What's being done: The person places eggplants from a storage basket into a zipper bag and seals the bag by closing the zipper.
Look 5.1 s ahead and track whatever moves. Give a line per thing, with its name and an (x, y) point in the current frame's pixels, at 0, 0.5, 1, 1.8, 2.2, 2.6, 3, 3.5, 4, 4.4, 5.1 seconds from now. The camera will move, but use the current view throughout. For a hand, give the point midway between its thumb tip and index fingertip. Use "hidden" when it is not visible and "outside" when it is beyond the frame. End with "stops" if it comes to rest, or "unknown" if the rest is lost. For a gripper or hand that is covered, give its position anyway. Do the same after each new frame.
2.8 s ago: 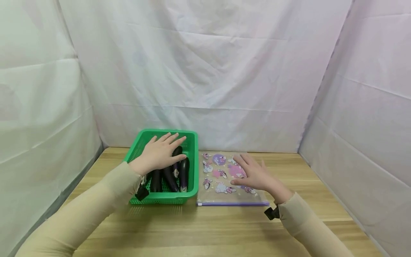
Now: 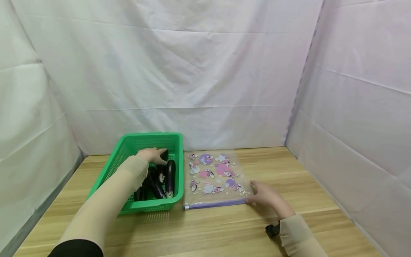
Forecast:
dark purple eggplant: (162, 164) (162, 164) (163, 165) (161, 164) (161, 164) (160, 164) (159, 163) (159, 161) (160, 159) (160, 157) (160, 156)
left hand: (166, 157) (165, 157) (166, 159) (166, 164) (165, 164) (165, 164) (164, 165) (165, 166) (166, 162) (164, 159) (164, 157)

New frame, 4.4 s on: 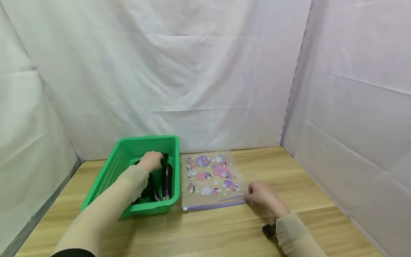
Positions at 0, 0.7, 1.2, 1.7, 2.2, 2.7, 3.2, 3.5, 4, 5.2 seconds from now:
dark purple eggplant: (156, 161) (157, 159) (154, 158) (150, 157) (151, 157) (150, 158) (150, 156) (149, 155) (148, 153) (149, 150)
left hand: (161, 163) (160, 161) (157, 159) (153, 156) (154, 156) (154, 157) (153, 155) (153, 154) (152, 153) (154, 150)

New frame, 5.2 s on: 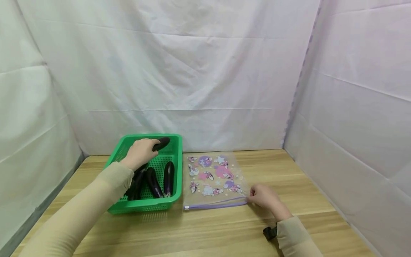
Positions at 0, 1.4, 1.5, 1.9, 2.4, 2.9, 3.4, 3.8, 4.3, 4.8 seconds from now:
dark purple eggplant: (153, 148) (158, 145) (158, 145) (162, 147) (169, 148) (172, 151) (176, 152) (178, 154) (182, 156) (188, 161)
left hand: (158, 148) (162, 145) (162, 145) (166, 147) (173, 148) (176, 151) (179, 152) (182, 154) (186, 157) (192, 163)

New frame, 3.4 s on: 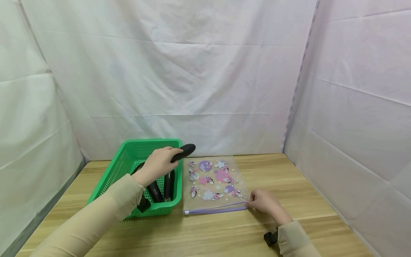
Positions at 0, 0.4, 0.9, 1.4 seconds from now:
dark purple eggplant: (176, 156) (179, 158) (182, 160) (188, 166)
left hand: (180, 157) (182, 159) (186, 161) (192, 167)

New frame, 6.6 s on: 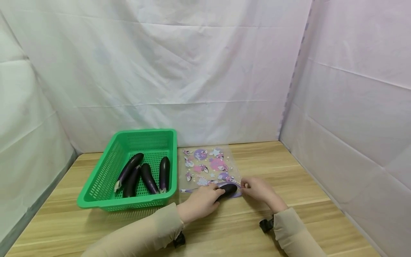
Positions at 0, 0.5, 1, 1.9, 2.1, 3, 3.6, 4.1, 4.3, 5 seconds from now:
dark purple eggplant: (219, 195) (221, 195) (221, 193) (222, 193) (222, 192) (224, 189) (231, 192) (232, 193) (232, 191) (234, 183)
left hand: (222, 198) (223, 198) (224, 196) (224, 195) (224, 194) (227, 191) (232, 204) (235, 209) (235, 207) (238, 196)

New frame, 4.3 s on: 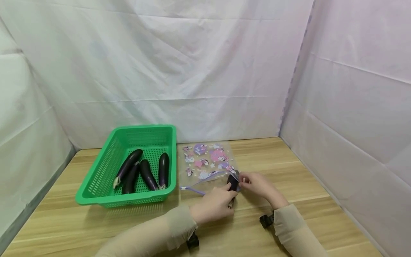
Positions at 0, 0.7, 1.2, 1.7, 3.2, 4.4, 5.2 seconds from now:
dark purple eggplant: (232, 188) (233, 180) (232, 177) (232, 176) (229, 164) (224, 168) (229, 163)
left hand: (235, 204) (237, 193) (236, 192) (237, 192) (238, 188) (231, 192) (237, 188)

